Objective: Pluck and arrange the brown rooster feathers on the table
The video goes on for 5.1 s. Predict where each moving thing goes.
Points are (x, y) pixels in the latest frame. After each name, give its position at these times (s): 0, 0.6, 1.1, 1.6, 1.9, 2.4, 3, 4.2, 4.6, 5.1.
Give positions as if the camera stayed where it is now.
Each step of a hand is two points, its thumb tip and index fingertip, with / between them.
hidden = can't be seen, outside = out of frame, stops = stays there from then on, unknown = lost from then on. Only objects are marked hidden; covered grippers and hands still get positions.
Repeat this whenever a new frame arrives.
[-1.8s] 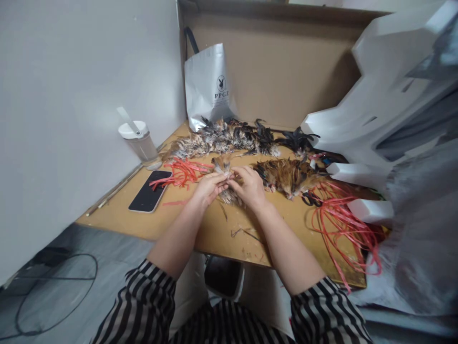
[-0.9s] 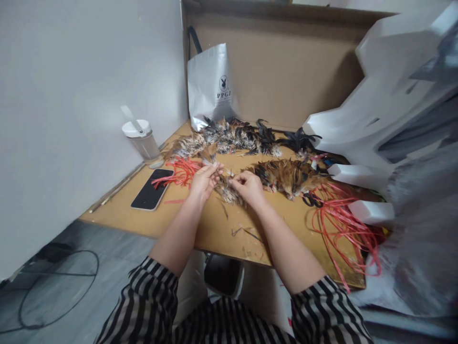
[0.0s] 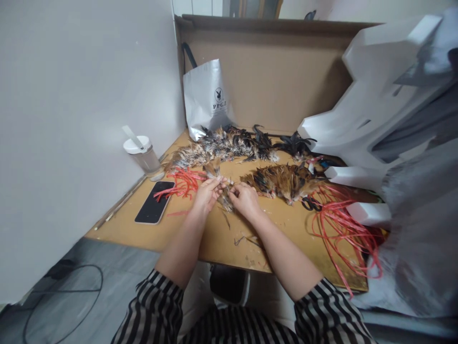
bunch of brown rooster feathers: (213, 170) (216, 172) (222, 174) (225, 174) (224, 174) (227, 177) (231, 178) stops
left hand: (222, 179)/(223, 178) (224, 181)/(226, 180) (227, 183)/(228, 182) (232, 185)/(233, 184) (232, 185)/(233, 184) (234, 186)/(234, 187) (235, 188)/(236, 191) (236, 189)/(237, 191) (238, 192)/(238, 196) (238, 192)/(238, 196)
right hand: (231, 193)/(232, 195) (236, 187)/(234, 190) (232, 189)/(231, 190) (235, 187)/(234, 190) (240, 183)/(238, 183) (236, 184)/(235, 185) (239, 184)/(236, 185) (239, 185)/(239, 187) stops

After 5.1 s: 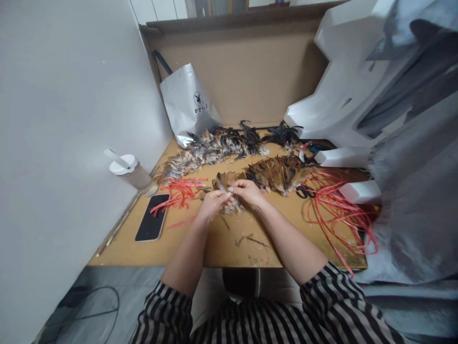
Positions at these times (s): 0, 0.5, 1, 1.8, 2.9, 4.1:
bunch of brown rooster feathers: (225, 182) (219, 183) (221, 183) (214, 181) (218, 188) (219, 187)
left hand: (231, 195)/(232, 198) (227, 192)/(229, 192) (228, 193)/(229, 193) (221, 191)/(223, 189) (225, 199)/(228, 197) (225, 198)/(225, 198)

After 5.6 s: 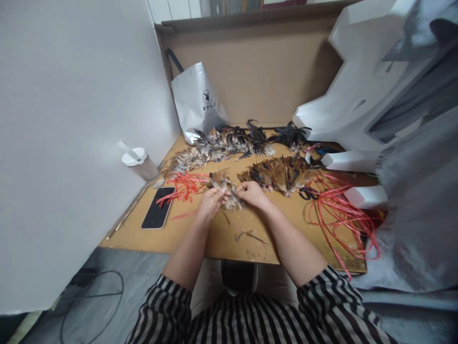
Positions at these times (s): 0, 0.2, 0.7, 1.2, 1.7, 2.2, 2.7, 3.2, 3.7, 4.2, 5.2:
bunch of brown rooster feathers: (219, 181) (219, 180) (216, 180) (215, 180) (214, 179) (220, 180) (225, 181) (227, 179) (229, 179) (220, 177) (218, 178)
right hand: (238, 194)/(237, 195) (236, 190)/(235, 192) (231, 190)/(233, 194) (231, 194)/(231, 196) (229, 196)/(229, 196) (234, 185)/(235, 186) (230, 188)/(232, 189) (231, 188)/(234, 190) (230, 189)/(234, 192) (242, 183)/(243, 184) (239, 185)/(241, 186)

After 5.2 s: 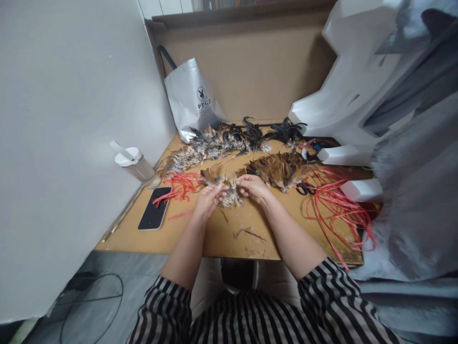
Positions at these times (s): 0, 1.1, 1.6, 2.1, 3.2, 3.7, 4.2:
left hand: (223, 187)/(224, 187) (225, 189)/(224, 192) (226, 189)/(225, 192) (222, 186)/(221, 191) (216, 184)/(216, 186) (217, 184)/(218, 180) (225, 190)/(227, 188)
right hand: (236, 183)/(238, 183) (237, 180)/(238, 176) (232, 187)/(232, 184) (238, 178)/(240, 171) (234, 182)/(235, 176) stops

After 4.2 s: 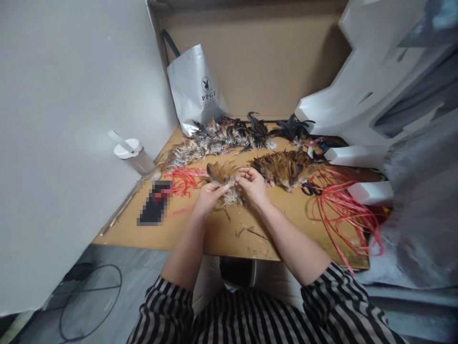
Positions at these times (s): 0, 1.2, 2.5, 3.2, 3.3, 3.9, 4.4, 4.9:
bunch of brown rooster feathers: (221, 175) (220, 174) (199, 170) (199, 172) (205, 174) (220, 178) (219, 177) (208, 173)
left hand: (229, 187)/(231, 185) (229, 186)/(231, 187) (212, 178)/(213, 179) (212, 178)/(211, 178) (217, 181)/(217, 181) (227, 188)/(229, 189) (227, 188)/(228, 189) (218, 183)/(220, 184)
right hand: (237, 178)/(239, 171) (233, 180)/(239, 184) (227, 202)/(222, 203) (235, 182)/(237, 183) (236, 181)/(238, 181) (229, 184)/(230, 184) (228, 185)/(229, 183) (229, 185)/(224, 183)

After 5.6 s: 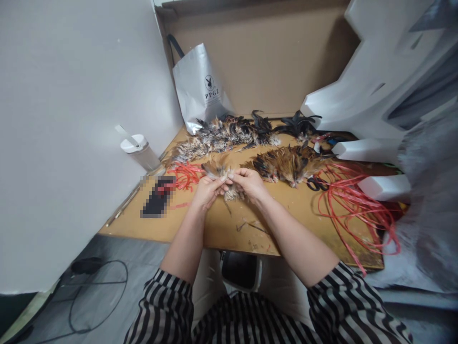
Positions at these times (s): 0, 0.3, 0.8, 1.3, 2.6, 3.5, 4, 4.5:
bunch of brown rooster feathers: (217, 169) (218, 171) (221, 170) (223, 169) (228, 168) (211, 163) (220, 165) (214, 164)
left hand: (226, 178)/(229, 180) (229, 180)/(231, 183) (231, 182)/(231, 185) (234, 184)/(235, 187) (232, 181)/(233, 187) (222, 174)/(223, 174) (229, 179)/(232, 178) (224, 176)/(226, 176)
right hand: (229, 175)/(232, 178) (228, 176)/(232, 179) (228, 177)/(232, 178) (230, 178)/(234, 180) (232, 175)/(233, 178) (237, 179)/(238, 181) (238, 172)/(238, 175) (235, 173)/(237, 179)

